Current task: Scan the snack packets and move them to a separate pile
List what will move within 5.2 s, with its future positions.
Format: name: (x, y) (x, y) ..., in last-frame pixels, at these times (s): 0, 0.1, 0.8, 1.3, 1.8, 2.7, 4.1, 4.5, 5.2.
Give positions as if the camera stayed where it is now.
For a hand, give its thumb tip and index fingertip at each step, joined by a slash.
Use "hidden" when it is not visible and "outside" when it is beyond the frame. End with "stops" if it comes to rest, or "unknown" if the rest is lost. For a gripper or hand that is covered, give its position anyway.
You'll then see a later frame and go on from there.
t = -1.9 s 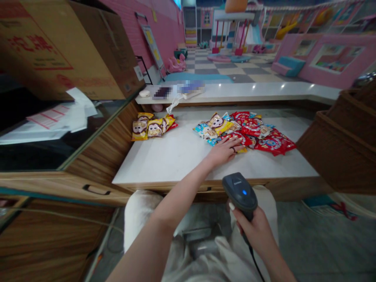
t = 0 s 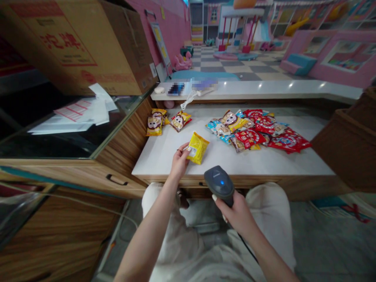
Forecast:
gray handheld barcode scanner: (220, 183) (217, 183) (212, 178) (208, 175) (227, 181) (248, 182) (233, 185) (222, 180) (211, 176)
yellow cartoon snack packet: (197, 147) (197, 148) (195, 147) (196, 147) (200, 148) (250, 125) stops
yellow cartoon snack packet: (180, 120) (180, 120) (180, 120) (180, 120) (180, 120) (180, 120) (195, 145) stops
left hand: (191, 149)/(190, 144) (190, 149)/(189, 145) (186, 146)/(189, 142) (187, 146)/(190, 142) (191, 146)/(194, 143) (237, 135)/(241, 127) (190, 141)/(190, 144) (194, 146)/(191, 144) (189, 142)/(190, 145)

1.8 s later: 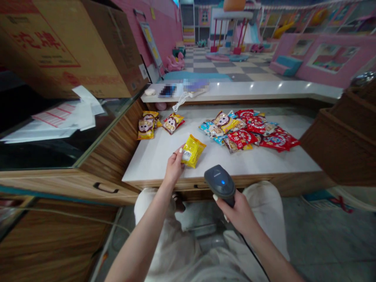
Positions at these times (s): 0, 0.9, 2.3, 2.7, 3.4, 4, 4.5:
gray handheld barcode scanner: (220, 183) (241, 182) (227, 186) (216, 182) (205, 179) (219, 183) (242, 182)
yellow cartoon snack packet: (193, 151) (242, 125) (239, 128) stops
yellow cartoon snack packet: (173, 122) (173, 122) (188, 147) (186, 148) (187, 148) (188, 147) (236, 112)
left hand: (183, 149)/(186, 145) (229, 136)/(233, 127) (182, 144)/(183, 147) (187, 149)/(184, 147) (181, 145)/(183, 148) (183, 144)/(184, 148) (237, 117)/(236, 109)
right hand: (215, 197)/(217, 198) (233, 194)/(240, 204) (220, 200)/(223, 205) (210, 195)/(211, 197) (200, 193)/(200, 193) (214, 197)/(215, 199) (234, 194)/(241, 204)

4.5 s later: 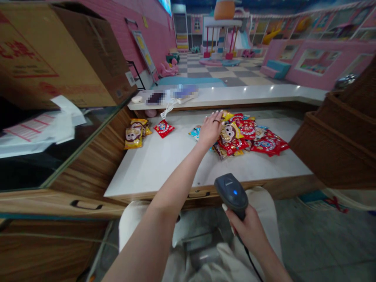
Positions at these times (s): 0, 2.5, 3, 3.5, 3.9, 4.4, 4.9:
gray handheld barcode scanner: (232, 193) hidden (209, 197) (223, 195) (218, 193) (218, 193) (209, 197)
yellow cartoon snack packet: (224, 118) (218, 125) stops
red snack packet: (163, 128) (176, 163) (176, 161) (195, 140) (187, 145) stops
yellow cartoon snack packet: (133, 137) (133, 137) (133, 137) (133, 137) (133, 137) (136, 134) (171, 162)
left hand: (226, 123)/(225, 115) (174, 159)/(173, 159) (175, 156)/(175, 157) (211, 154)/(203, 136) (158, 141)/(147, 130) (147, 144)/(136, 133) (168, 162)/(170, 160)

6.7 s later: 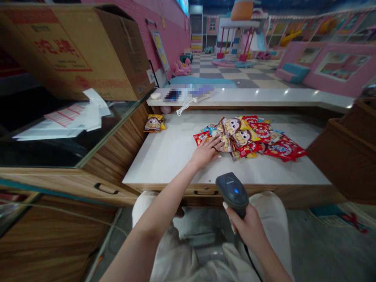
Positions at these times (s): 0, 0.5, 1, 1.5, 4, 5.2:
gray handheld barcode scanner: (233, 192) (224, 189) (224, 190) (227, 192) (216, 193) (221, 192)
yellow cartoon snack packet: (220, 143) (219, 153) stops
yellow cartoon snack packet: (153, 124) (153, 124) (155, 123) (155, 127) (193, 145) (215, 144)
left hand: (219, 154)/(226, 145) (171, 131)/(163, 120) (164, 131)/(163, 122) (165, 131)/(164, 131) (192, 144)/(191, 139) (169, 133)/(166, 128)
right hand: (223, 203)/(228, 215) (216, 200)/(222, 209) (215, 202)/(221, 211) (219, 205)/(224, 213) (210, 207)/(210, 209) (216, 205)/(216, 206)

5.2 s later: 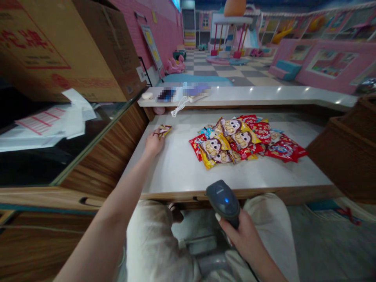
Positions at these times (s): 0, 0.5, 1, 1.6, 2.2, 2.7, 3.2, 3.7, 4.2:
gray handheld barcode scanner: (223, 201) (224, 208) (222, 203) (219, 196) (235, 204) (245, 209) (246, 216) (248, 225) (256, 224)
yellow cartoon snack packet: (162, 132) (189, 161) (192, 165) (192, 167) (202, 147) (223, 139) (224, 142) stops
left hand: (164, 136)/(160, 131) (180, 159)/(183, 159) (191, 166)/(190, 159) (190, 167)/(189, 161) (197, 151)/(198, 143) (217, 156)/(215, 145) (191, 164)/(185, 170) (225, 173)/(214, 169) (220, 167)/(211, 172)
right hand: (218, 217)/(218, 217) (219, 228)/(218, 225) unknown

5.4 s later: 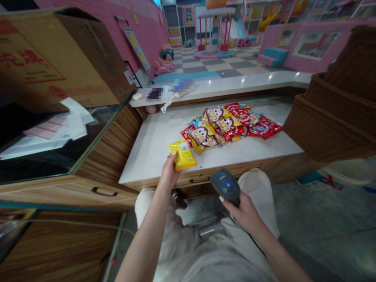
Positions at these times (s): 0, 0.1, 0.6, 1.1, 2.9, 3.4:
gray handheld barcode scanner: (226, 186) (225, 184) (217, 173) (211, 169) (222, 175) (218, 176)
yellow cartoon snack packet: (199, 136) (199, 136) (199, 136) (199, 136) (201, 131) (189, 142)
yellow cartoon snack packet: (183, 155) (184, 155) (186, 153) (187, 155) (143, 141) (143, 141)
left hand: (178, 151)/(180, 150) (177, 148)/(181, 149) (184, 151)/(184, 148) (189, 155)/(187, 149) (210, 139)/(208, 131) (180, 140)/(181, 140)
right hand: (223, 199)/(226, 202) (222, 197)/(224, 200) (212, 186)/(215, 190) (206, 182)/(212, 186) (216, 188)/(221, 193) (213, 190)/(218, 195)

